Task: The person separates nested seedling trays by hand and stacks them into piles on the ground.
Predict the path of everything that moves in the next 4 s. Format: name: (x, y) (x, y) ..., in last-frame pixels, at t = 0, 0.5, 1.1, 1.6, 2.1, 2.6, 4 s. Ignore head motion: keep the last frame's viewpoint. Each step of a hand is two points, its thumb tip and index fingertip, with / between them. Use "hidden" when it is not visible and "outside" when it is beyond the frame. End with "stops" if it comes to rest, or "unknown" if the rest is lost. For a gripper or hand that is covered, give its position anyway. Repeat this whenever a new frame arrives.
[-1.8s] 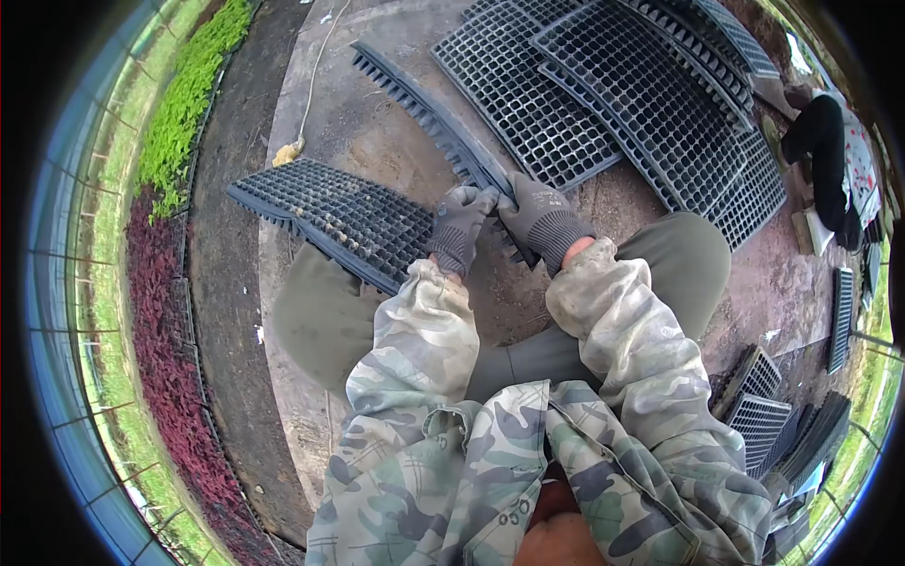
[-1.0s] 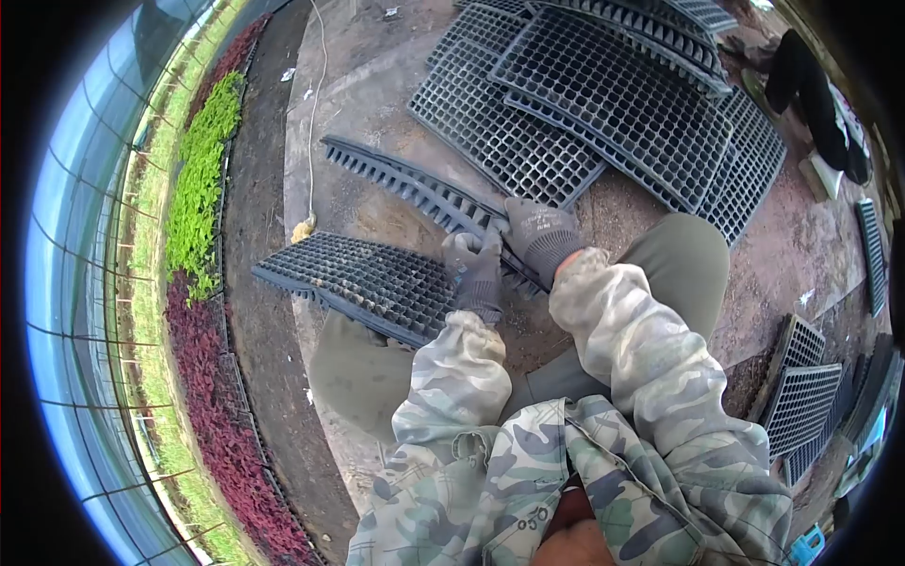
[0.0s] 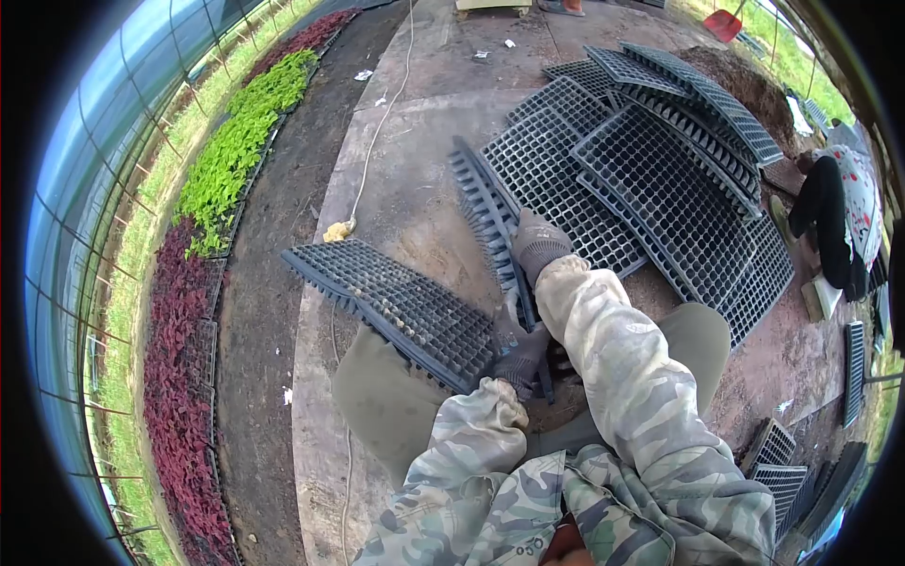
black seedling tray (nested stack): (506, 226) (552, 273) (547, 250) (546, 251) (532, 224) (555, 253) (536, 277)
black seedling tray: (491, 248) (519, 277) (507, 283) (510, 291) (504, 292) (486, 303) hidden
left hand: (542, 319)/(513, 285) (528, 339)/(512, 304) (503, 325)/(485, 307) (497, 332)/(469, 309) (497, 333)/(471, 305) (472, 332)/(448, 297) (546, 294)/(537, 286)
right hand: (514, 229)/(529, 223) (570, 214)/(578, 221) (557, 219)/(565, 224) (559, 221)/(563, 227) (538, 223)/(545, 221) (569, 224)/(569, 223) (528, 254)/(529, 245)

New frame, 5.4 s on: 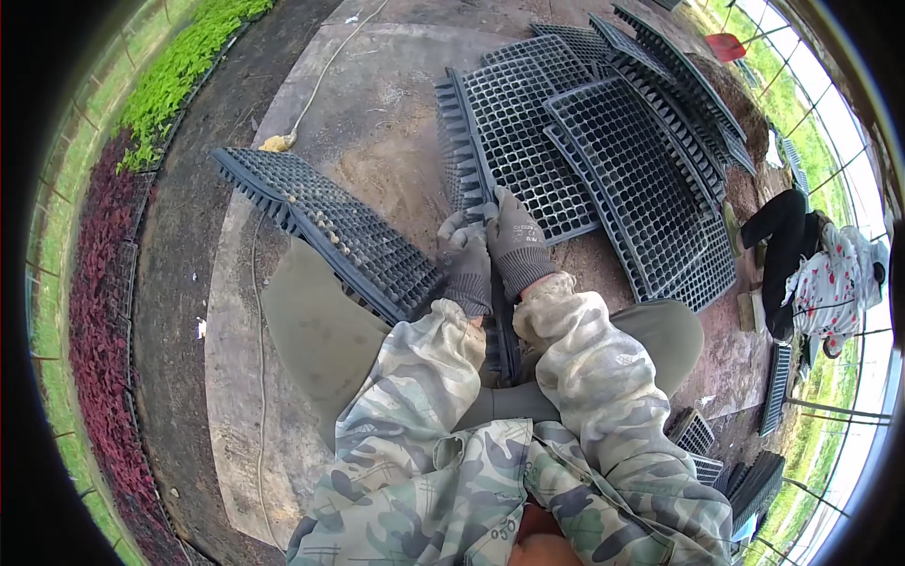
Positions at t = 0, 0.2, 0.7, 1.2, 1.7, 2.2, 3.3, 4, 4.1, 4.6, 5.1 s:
black seedling tray (nested stack): (477, 191) (480, 197) (501, 213) (500, 211) (498, 212) (526, 226) (524, 208) (536, 224) (547, 211) (500, 203) (502, 208)
black seedling tray: hidden hidden hidden hidden hidden (475, 217) (431, 132) (746, 118) (749, 147) (738, 143) (738, 143)
left hand: (473, 232)/(463, 214) (462, 228)/(455, 214) (511, 279)/(485, 244) (515, 280)/(492, 260) (506, 272)/(486, 244) (496, 261)/(483, 221) (407, 173)/(388, 138) (646, 116)/(629, 98) (565, 152)/(546, 139) (449, 204)/(436, 207) (446, 207)/(434, 198)
right hand: (492, 210)/(502, 190) (510, 208)/(519, 197) (517, 201)/(525, 189) (516, 203)/(524, 195) (513, 207)/(520, 194) (543, 204)/(552, 191) (557, 194)/(558, 198) (546, 203)/(544, 205) (548, 205)/(547, 206) (522, 208)/(523, 204) (535, 201)/(535, 197)

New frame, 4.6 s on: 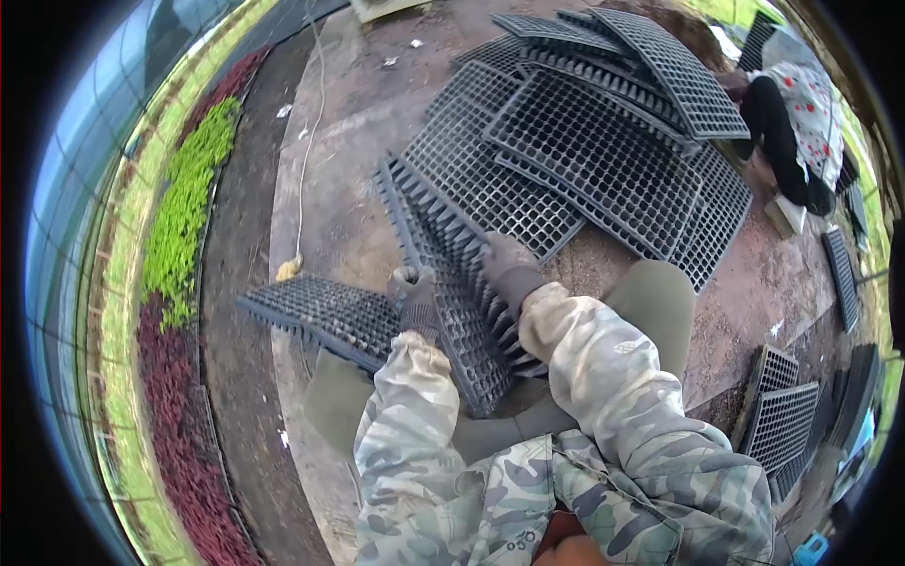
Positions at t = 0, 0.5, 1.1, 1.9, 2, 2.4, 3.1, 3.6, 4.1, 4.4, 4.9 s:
black seedling tray (nested stack): (464, 255) (478, 254) (453, 268) (450, 271) (461, 272) (459, 279) (495, 196) outside (540, 30) stops
black seedling tray: (445, 297) (453, 289) (443, 282) (438, 293) (442, 296) (441, 297) (424, 294) (431, 301) (417, 258) (455, 241) (615, 19)
black seedling tray (nested stack): (328, 317) (328, 317) (328, 317) (328, 317) (328, 317) (328, 317) (328, 317) (328, 317) (328, 317) (328, 317) (358, 323)
left hand: (429, 272)/(421, 279) (421, 279)/(410, 275) (425, 274)/(405, 273) (403, 279)/(389, 274) (397, 283)/(384, 279) (393, 282)/(377, 282) (371, 277)/(361, 279) (387, 279)/(379, 273) (359, 260)/(367, 245) (345, 263)/(360, 245) (317, 322)/(305, 332)
right hand: (485, 250)/(487, 244) (497, 236)/(499, 231) (459, 281)/(465, 261) (466, 283)/(469, 263) (477, 269)/(477, 256) (473, 280)/(473, 265) (517, 205)/(520, 185) outside (517, 216)/(544, 200) (529, 195)/(538, 205) (618, 59)/(617, 76)

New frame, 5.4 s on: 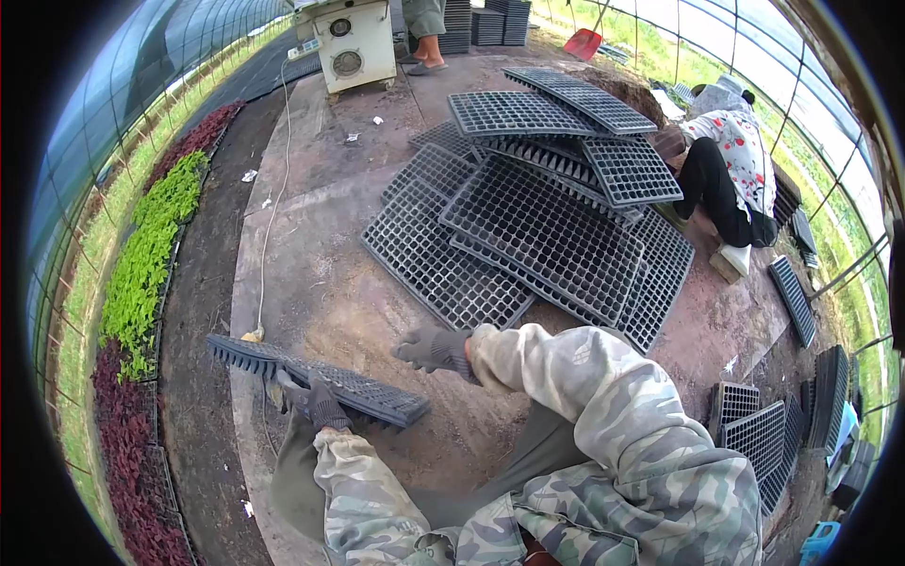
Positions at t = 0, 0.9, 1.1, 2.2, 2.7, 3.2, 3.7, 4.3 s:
black seedling tray (nested stack): (318, 379) (350, 363) (349, 372) (352, 395) (351, 377) (362, 371) (374, 370) (387, 355)
black seedling tray: hidden hidden hidden (392, 350) (381, 349) (411, 331) (420, 278) (544, 75)
left hand: (311, 377)/(292, 376) (379, 370)/(378, 363) (376, 376)/(377, 374) (364, 391)/(367, 404) (375, 384)/(373, 391) (360, 385)/(359, 393) (365, 379)/(357, 380) (382, 361)/(381, 369)
right hand: (391, 353)/(402, 355) (391, 375)/(389, 372) (399, 368)/(407, 362) (411, 333)/(418, 334) (400, 379)/(402, 380) (442, 341)/(441, 339) (461, 298)/(462, 288) (539, 118)/(555, 99)

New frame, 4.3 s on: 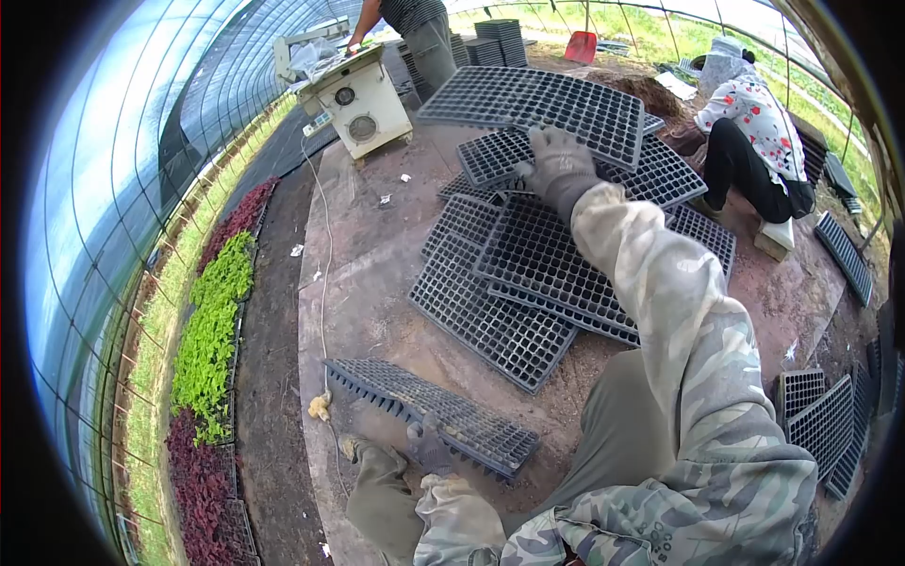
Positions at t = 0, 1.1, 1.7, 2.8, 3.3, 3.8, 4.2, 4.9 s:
black seedling tray (nested stack): (431, 410) (419, 409) (401, 395) (403, 406) (395, 400) (428, 401) (430, 412) (426, 402)
black seedling tray: (534, 106) (584, 132) stops
left hand: (430, 416)/(430, 422) (429, 418)/(432, 416) (431, 415)/(433, 409) (429, 406)/(429, 411) (429, 401)/(423, 406) (457, 415)/(452, 420) (446, 419)/(441, 421) (476, 458)/(454, 449)
right hand: (521, 169)/(532, 143) (460, 410)/(468, 401) (437, 419)/(446, 411) (436, 407)/(439, 400) (441, 401)/(437, 389) (461, 414)/(465, 401) (455, 409)/(464, 409) (439, 405)/(449, 404)

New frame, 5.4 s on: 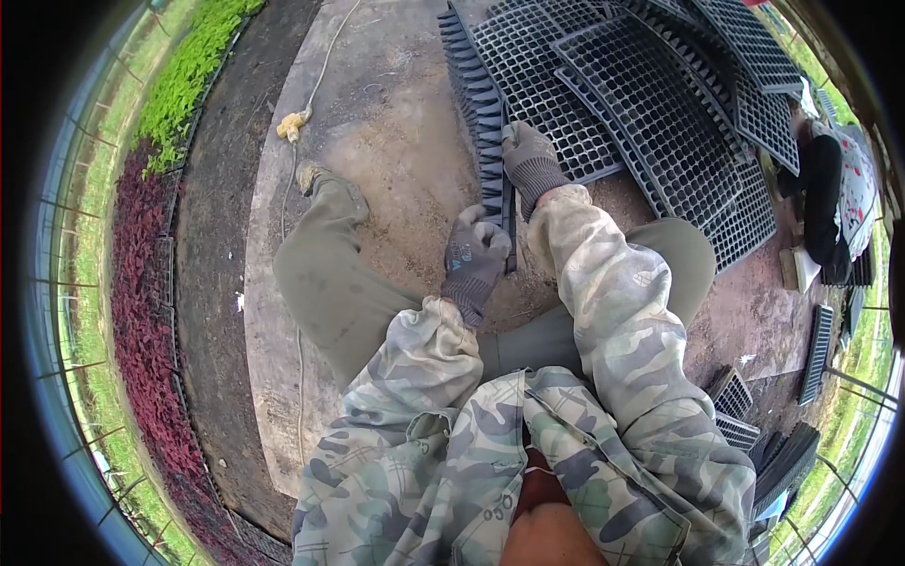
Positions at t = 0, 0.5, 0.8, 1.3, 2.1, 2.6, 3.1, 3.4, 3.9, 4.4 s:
black seedling tray (nested stack): (484, 127) (473, 111) (470, 103) (471, 100) (462, 106) (460, 78) (456, 80) (455, 114) (423, 128) (432, 132)
black seedling tray: hidden hidden hidden hidden hidden hidden hidden hidden (471, 118) (489, 112)
left hand: (502, 237)/(501, 235) (486, 210)/(484, 203) (501, 212)/(483, 192) (512, 203)/(499, 209) (492, 211)/(476, 199) (487, 220)/(472, 213) (471, 232)/(455, 227) (464, 236)/(452, 230) (430, 233)/(417, 231) (428, 228)/(417, 225)
right hand: (504, 130)/(511, 137) (504, 233)/(518, 203) (509, 232)/(524, 207) (515, 221)/(530, 195) (488, 180)/(501, 170) (483, 188)/(498, 158) (476, 193)/(495, 166) (485, 192)/(498, 186) (467, 201)/(472, 192) (492, 192)/(492, 188)

